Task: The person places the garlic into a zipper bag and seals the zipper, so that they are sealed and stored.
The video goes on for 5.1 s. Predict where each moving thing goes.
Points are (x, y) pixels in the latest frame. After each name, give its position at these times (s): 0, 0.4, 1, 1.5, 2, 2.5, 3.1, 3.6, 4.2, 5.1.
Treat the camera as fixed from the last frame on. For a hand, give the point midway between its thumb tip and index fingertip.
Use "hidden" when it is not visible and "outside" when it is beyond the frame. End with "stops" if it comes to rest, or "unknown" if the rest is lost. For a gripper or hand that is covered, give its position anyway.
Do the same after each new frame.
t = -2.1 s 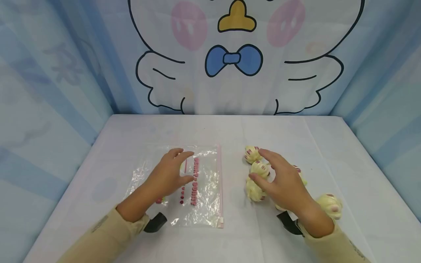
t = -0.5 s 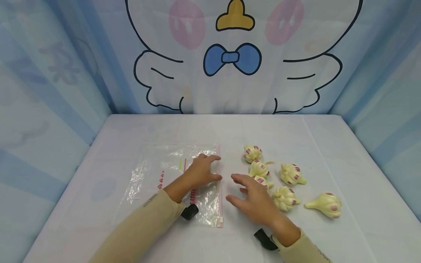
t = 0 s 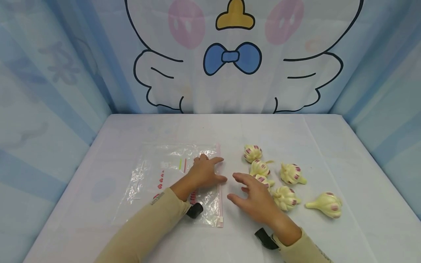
clear zipper bag with pink seal: (174, 185) (174, 184) (171, 184) (172, 185) (176, 186) (176, 183) (181, 177) (181, 176) (183, 172) (184, 167)
left hand: (225, 169) (220, 167) (212, 166) (214, 166) (212, 163) (209, 159) (200, 160) (196, 156) (192, 160) (186, 155)
right hand: (231, 184) (230, 183) (224, 183) (217, 177) (217, 170) (218, 172) (219, 171) (220, 171) stops

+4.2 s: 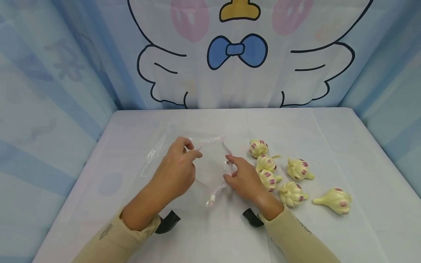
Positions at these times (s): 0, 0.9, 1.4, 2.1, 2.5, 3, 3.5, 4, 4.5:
purple-streaked garlic bulb: (266, 180) (266, 180) (266, 180) (266, 180) (266, 180) (266, 180) (266, 180) (264, 180) (257, 177)
left hand: (196, 156) (190, 151) (196, 157) (199, 157) stops
right hand: (226, 165) (226, 164) (227, 164) (226, 165) (224, 165) (248, 163) (267, 175) (264, 177) (258, 177)

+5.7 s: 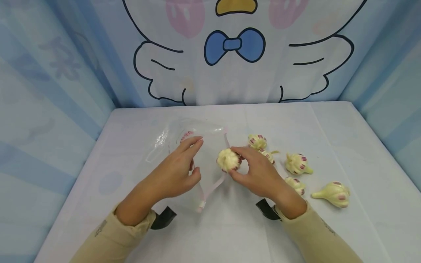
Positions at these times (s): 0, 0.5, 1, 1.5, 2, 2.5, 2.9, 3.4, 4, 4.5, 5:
purple-streaked garlic bulb: (228, 160) (223, 161) (214, 166) (211, 164) (210, 164) hidden hidden hidden hidden hidden hidden
right hand: (232, 160) (225, 162) (216, 168) (215, 165) (213, 164) (214, 163) (215, 163) (221, 163) (258, 152) (263, 153) (264, 156)

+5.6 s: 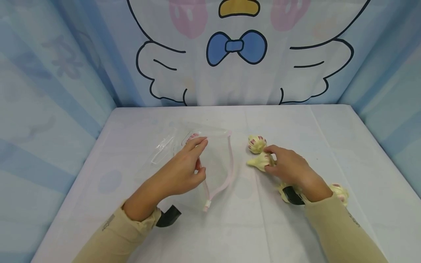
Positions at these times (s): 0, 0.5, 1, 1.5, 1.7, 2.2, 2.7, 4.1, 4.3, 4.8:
purple-streaked garlic bulb: (263, 161) (257, 156) (237, 162) (220, 167) (217, 170) (210, 169) (207, 167) stops
right hand: (264, 159) (260, 154) (239, 160) (222, 166) (219, 168) (218, 170) (222, 169) (278, 179) (281, 181) (284, 185)

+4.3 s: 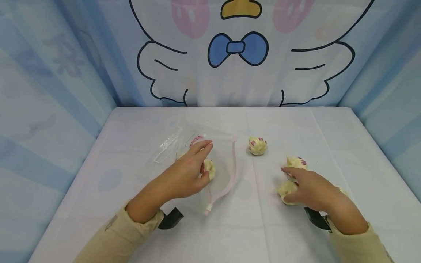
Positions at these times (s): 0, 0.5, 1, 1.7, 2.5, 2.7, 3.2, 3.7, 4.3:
purple-streaked garlic bulb: (289, 192) (288, 191) (282, 183) (270, 178) (245, 182) (246, 179) (234, 181) (225, 179) (218, 174)
right hand: (281, 183) (284, 187) (273, 178) (263, 176) (245, 183) (246, 181) (235, 181) (227, 179) (222, 176)

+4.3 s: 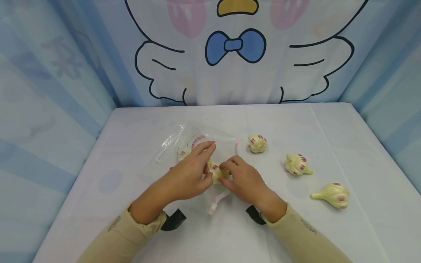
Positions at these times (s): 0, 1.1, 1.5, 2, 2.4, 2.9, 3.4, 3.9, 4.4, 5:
purple-streaked garlic bulb: (297, 164) (297, 164) (297, 164) (297, 164) (297, 164) (297, 164) (296, 164) (289, 167) (280, 168) (275, 165)
right hand: (221, 175) (213, 168) (210, 168) (229, 171) (260, 165) (294, 158) (301, 159) (292, 165) (281, 167) (278, 164)

